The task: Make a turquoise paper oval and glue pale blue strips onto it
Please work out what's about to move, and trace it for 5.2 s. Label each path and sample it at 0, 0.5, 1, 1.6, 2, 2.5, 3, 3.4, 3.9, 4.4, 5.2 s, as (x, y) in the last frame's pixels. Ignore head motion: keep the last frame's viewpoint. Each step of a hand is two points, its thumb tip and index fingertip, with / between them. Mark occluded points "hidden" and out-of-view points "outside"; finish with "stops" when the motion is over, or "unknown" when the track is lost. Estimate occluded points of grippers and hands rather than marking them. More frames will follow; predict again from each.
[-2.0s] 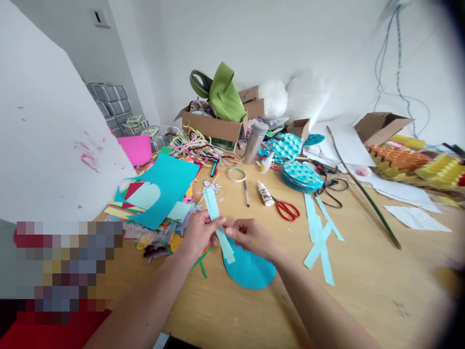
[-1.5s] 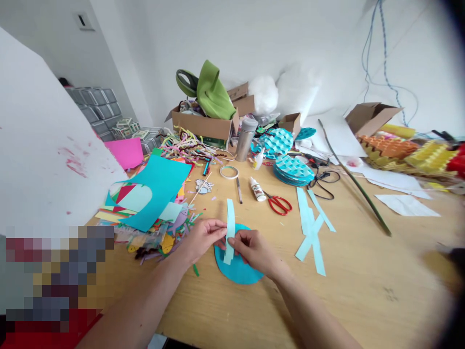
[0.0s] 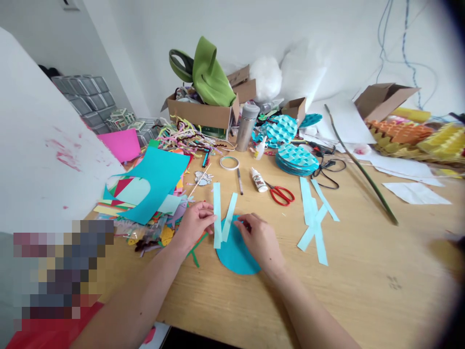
pale blue paper strip: hidden hidden (228, 234) (241, 218) (237, 221) stops
pale blue paper strip: (217, 215) (220, 218) (225, 224) (221, 218) (225, 220) (255, 217) (248, 223) stops
pale blue paper strip: (325, 200) (325, 200) (325, 200) (325, 200) (325, 200) (325, 200) (325, 200) (326, 196) (329, 198) (274, 225) (256, 225)
left hand: (223, 217)/(214, 210) (226, 221)/(217, 211) (235, 231)/(226, 218) (230, 224)/(221, 215) (235, 228)/(227, 223) (232, 238)/(244, 225) (235, 245)/(244, 228) (232, 244)/(241, 229) (231, 242)/(240, 229) (236, 264)/(242, 225) (232, 281)/(245, 228)
right hand: (236, 222)/(235, 222) (232, 228)/(229, 218) (233, 223)/(235, 230) (242, 214)/(244, 220) (229, 228)/(229, 230) (252, 224)/(260, 226) (250, 229)/(258, 233) (330, 208)/(329, 209) (337, 212)/(336, 216) (275, 228)/(280, 229) (264, 233)/(264, 240)

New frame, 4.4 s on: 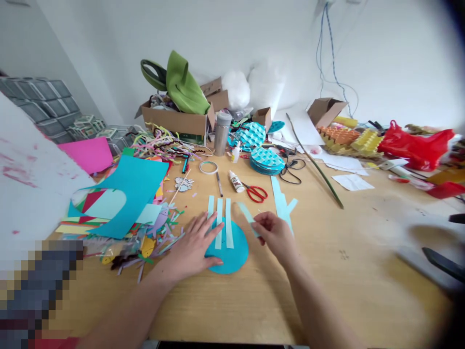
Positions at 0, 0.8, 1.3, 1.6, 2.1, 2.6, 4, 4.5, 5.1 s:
pale blue paper strip: (229, 223) (229, 223) (229, 223) (229, 223) (229, 223) (226, 223) (223, 216) stops
pale blue paper strip: (250, 220) (236, 223) (236, 223) (236, 223) (236, 223) (233, 222) (226, 212) stops
left hand: (220, 264)/(223, 225) (217, 280)/(226, 227) (216, 277)/(225, 224) (216, 277)/(225, 225) (219, 246)/(216, 217) (201, 230)/(208, 222) (203, 239)/(211, 224) stops
right hand: (251, 223)/(256, 223) (243, 230)/(244, 236) (240, 266)/(238, 235) (241, 260)/(238, 233) (223, 191)/(220, 188) (223, 213)/(221, 206) (215, 238)/(214, 225) (206, 244)/(204, 230) (206, 244)/(202, 228)

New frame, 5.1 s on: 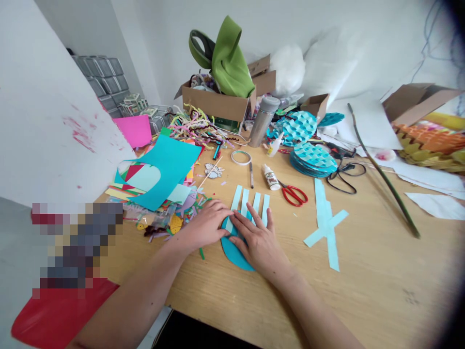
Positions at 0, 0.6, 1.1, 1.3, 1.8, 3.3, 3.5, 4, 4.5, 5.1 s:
pale blue paper strip: (265, 210) (265, 210) (265, 210) (265, 210) (269, 218) stops
left hand: (227, 231)/(237, 216) (228, 225)/(237, 222) (230, 228)/(237, 219) (230, 228)/(236, 218) (231, 227)/(238, 215) (232, 229)/(239, 216) (231, 228)/(240, 217) (232, 228)/(240, 218) (231, 228)/(241, 217) (234, 241)/(237, 224)
right hand: (232, 236)/(229, 219) (242, 234)/(240, 221) (248, 230)/(246, 218) (254, 231)/(253, 219) (255, 231)/(254, 218) (264, 238)/(263, 219) (264, 238)/(263, 219) (264, 239)/(262, 220) (265, 239)/(264, 218) (270, 238)/(270, 218)

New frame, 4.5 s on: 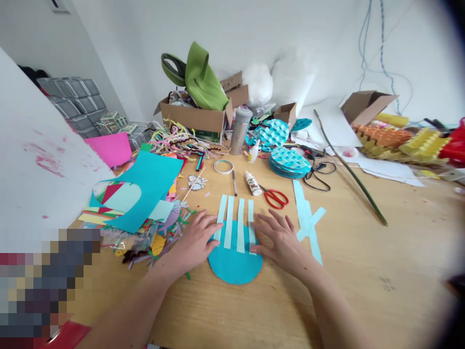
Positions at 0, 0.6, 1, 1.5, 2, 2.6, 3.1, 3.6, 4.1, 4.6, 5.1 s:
left hand: (216, 240)/(225, 228) (220, 254)/(221, 235) (220, 255)/(222, 245) (230, 272)/(224, 267) (218, 226)/(217, 246) (219, 227)/(217, 245) (220, 229)/(217, 243) (217, 221)/(215, 240) (216, 222)/(214, 241) (217, 224)/(215, 241) (219, 227)/(220, 237)
right hand: (251, 247)/(249, 225) (256, 246)/(254, 225) (255, 249)/(253, 225) (250, 249)/(249, 223) (241, 248)/(238, 231) (252, 241)/(250, 224) (250, 248)/(246, 227) (238, 255)/(231, 235) (223, 268)/(217, 239) (222, 269)/(215, 238) (230, 260)/(226, 238)

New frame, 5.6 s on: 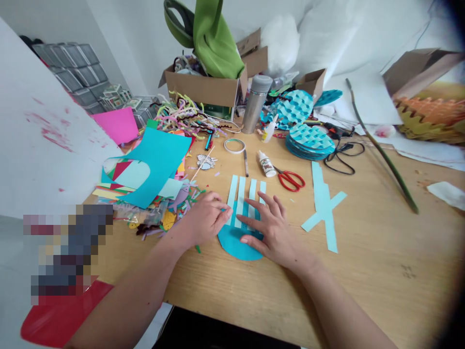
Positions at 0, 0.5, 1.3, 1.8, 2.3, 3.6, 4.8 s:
gray ballpoint pen: (246, 162) (246, 162) (246, 162) (246, 162) (246, 162) (275, 160) (311, 233)
left hand: (232, 211)/(234, 213) (231, 211)/(233, 219) (231, 211)/(233, 221) (231, 211)/(233, 221) (231, 211)/(231, 222) (232, 211)/(233, 217) (232, 208)/(232, 221)
right hand: (240, 240)/(237, 220) (267, 218)/(265, 204) (259, 230)/(259, 210) (262, 227)/(261, 207) (286, 197)/(277, 194) (274, 165)/(270, 160) (302, 234)/(292, 213)

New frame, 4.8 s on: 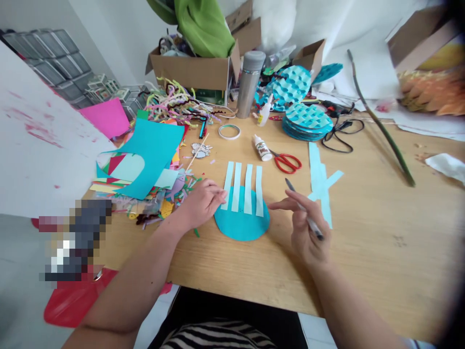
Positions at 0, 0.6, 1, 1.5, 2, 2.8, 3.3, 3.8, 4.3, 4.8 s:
gray ballpoint pen: (304, 208) (291, 200) (285, 206) (286, 205) (279, 202) (306, 208) (254, 199) (257, 217) (250, 216) (246, 216)
left hand: (228, 193)/(228, 206) (223, 203)/(229, 206) (215, 199)/(231, 208) (213, 200)/(228, 208) (211, 199)/(228, 207) (214, 201)/(228, 208) (218, 202)/(228, 207) (221, 205)/(227, 207) stops
right hand: (296, 212)/(286, 192) (281, 203)/(271, 195) (274, 208)/(267, 204) (276, 206)/(269, 204) (265, 209)/(263, 200) (304, 206)/(297, 183) (243, 206)/(234, 201) (263, 210)/(245, 210) (240, 212)/(243, 217) (236, 213)/(239, 217)

